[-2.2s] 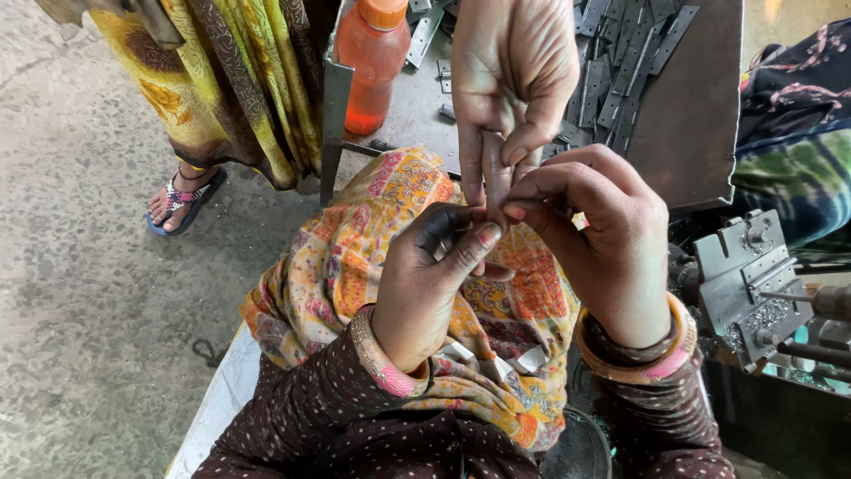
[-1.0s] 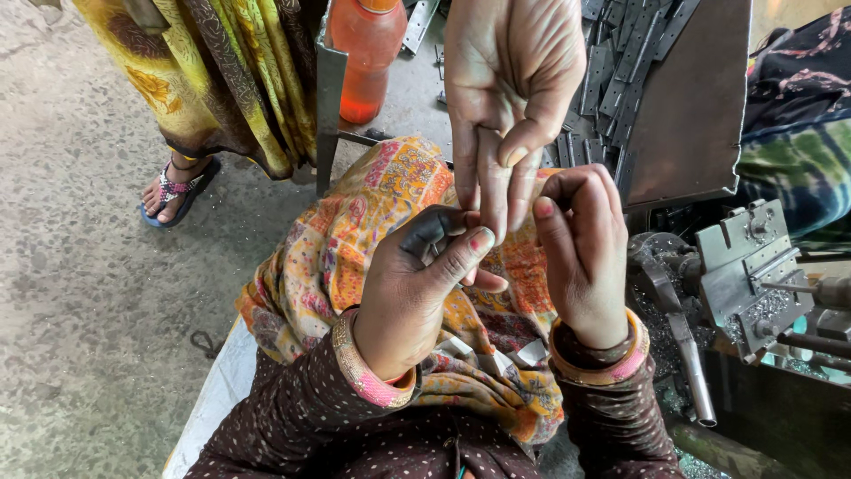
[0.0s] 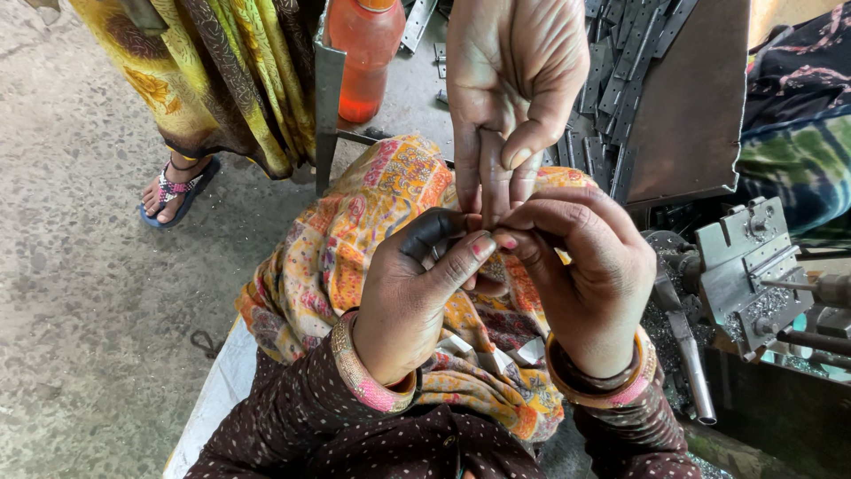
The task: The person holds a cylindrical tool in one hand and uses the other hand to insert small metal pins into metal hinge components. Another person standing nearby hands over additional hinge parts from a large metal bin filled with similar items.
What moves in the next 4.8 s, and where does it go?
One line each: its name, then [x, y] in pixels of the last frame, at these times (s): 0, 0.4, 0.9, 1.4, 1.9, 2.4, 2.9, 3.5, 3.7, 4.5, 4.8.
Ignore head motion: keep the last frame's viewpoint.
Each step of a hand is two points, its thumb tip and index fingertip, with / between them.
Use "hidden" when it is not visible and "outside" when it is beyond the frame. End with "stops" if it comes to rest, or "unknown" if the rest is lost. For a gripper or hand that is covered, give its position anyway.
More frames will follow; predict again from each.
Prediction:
left hand: [481, 240]/[492, 232] [476, 240]/[487, 229] [474, 243]/[486, 230] [476, 243]/[486, 230] [473, 245]/[481, 231] [473, 248]/[478, 235] [473, 244]/[478, 234] [477, 247]/[480, 238] [476, 249]/[482, 236] [474, 253]/[479, 241] [476, 257]/[478, 244]
right hand: [498, 231]/[521, 212] [497, 231]/[518, 214] [498, 230]/[517, 215] [499, 231]/[522, 220] [498, 230]/[519, 210] [497, 234]/[517, 216] [506, 225]/[527, 213] [511, 224]/[519, 195] [515, 229]/[517, 199] [519, 241]/[507, 208] [505, 240]/[506, 210]

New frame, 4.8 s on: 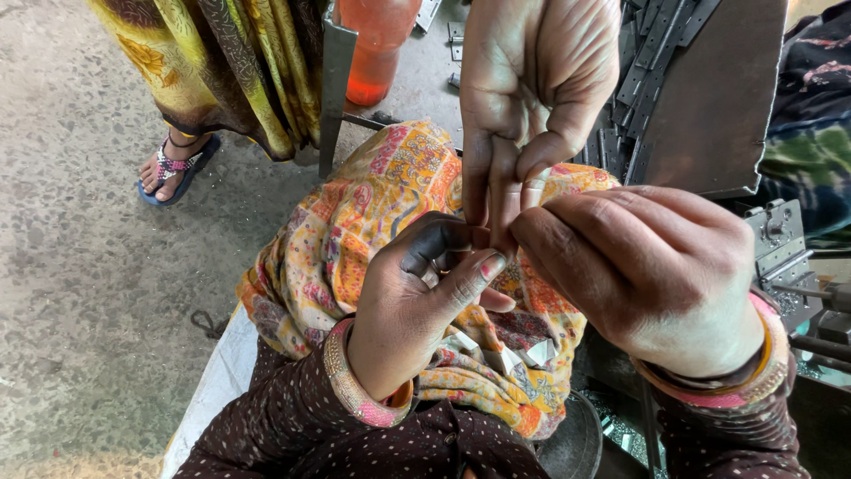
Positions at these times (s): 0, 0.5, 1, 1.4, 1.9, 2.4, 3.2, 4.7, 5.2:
right hand: [522, 245]/[526, 215] [551, 234]/[556, 215] [524, 232]/[535, 218] [548, 229]/[530, 202] [526, 232]/[527, 221] [527, 226]/[520, 234] [526, 234]/[526, 222] [528, 237]/[536, 218] [519, 262]/[508, 219]

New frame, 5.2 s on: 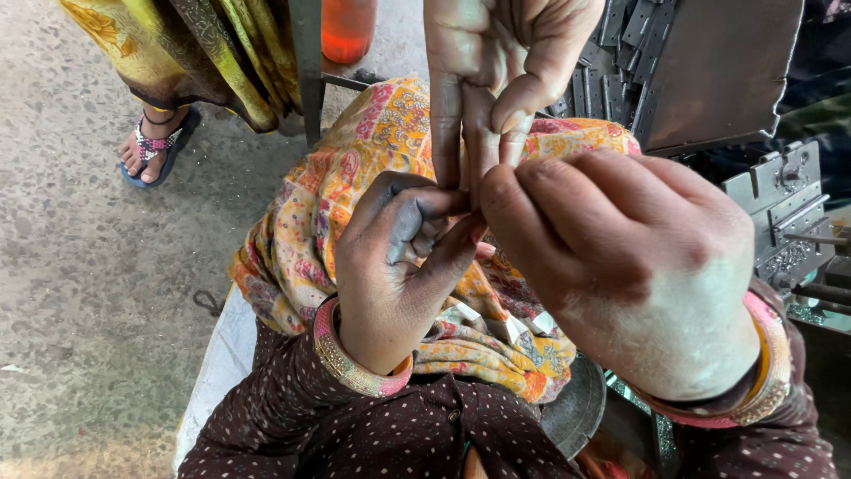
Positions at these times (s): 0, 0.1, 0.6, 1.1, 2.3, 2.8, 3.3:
left hand: [481, 224]/[470, 203] [481, 233]/[461, 209] [466, 216]/[461, 206] [444, 219]/[440, 210] [413, 213]/[416, 195] [414, 203]/[415, 190] [406, 198]/[394, 179]
right hand: [507, 218]/[490, 167] [511, 216]/[492, 174] [589, 129]/[612, 142] [464, 157]/[471, 152] [446, 157]/[450, 152] [458, 144]/[461, 140] [443, 139]/[447, 137]

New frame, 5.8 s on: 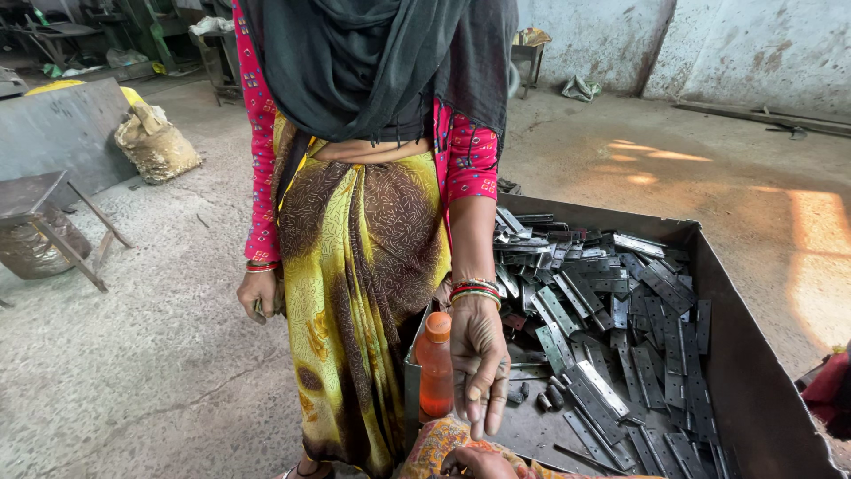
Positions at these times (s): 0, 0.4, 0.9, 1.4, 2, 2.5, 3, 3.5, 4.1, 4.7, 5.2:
right hand: [448, 476]/[450, 469] [444, 470]/[445, 457] [451, 466]/[448, 456] [443, 459]/[447, 448] [448, 467]/[445, 458] [447, 452]/[447, 438] [535, 393]/[576, 389] [528, 416]/[589, 416] stops

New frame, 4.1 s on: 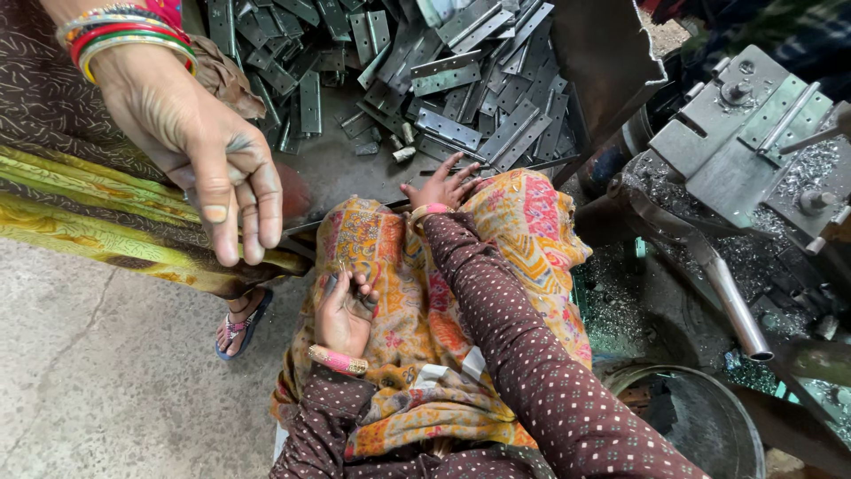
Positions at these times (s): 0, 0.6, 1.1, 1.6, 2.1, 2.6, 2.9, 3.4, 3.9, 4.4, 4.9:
left hand: [340, 275]/[348, 275] [341, 276]/[349, 276] [338, 283]/[344, 283] [336, 289]/[341, 290] [342, 279]/[345, 281] [355, 290]/[355, 290] [377, 264]/[376, 263] [366, 287]/[365, 286] [373, 300]/[371, 297] [373, 295]/[373, 294] [356, 284]/[354, 275]
right hand: [400, 185]/[467, 147] [398, 183]/[464, 145] [402, 177]/[467, 147] [399, 186]/[463, 150] [406, 188]/[459, 150] [380, 111]/[456, 22] unknown

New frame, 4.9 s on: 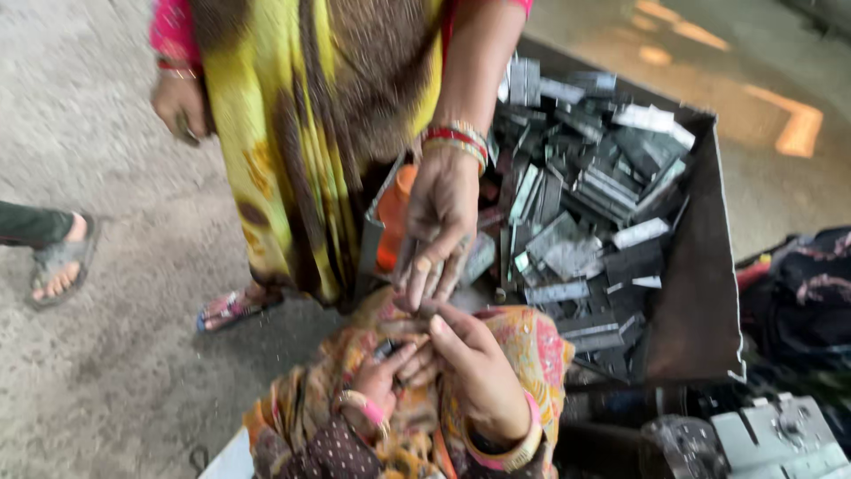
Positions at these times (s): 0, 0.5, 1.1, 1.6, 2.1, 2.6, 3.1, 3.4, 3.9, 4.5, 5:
small thin metal pin: hidden hidden [442, 329] [459, 307] stops
left hand: [408, 344]/[409, 335] [395, 348]/[396, 342] [433, 322]/[428, 320] [449, 307]/[447, 300] [453, 313]/[450, 301] stops
right hand: [437, 319]/[406, 303] [473, 314]/[442, 298] [476, 325]/[447, 296] [469, 333]/[440, 303] [469, 336]/[441, 305] [469, 340]/[440, 309] [466, 343]/[439, 310] stops

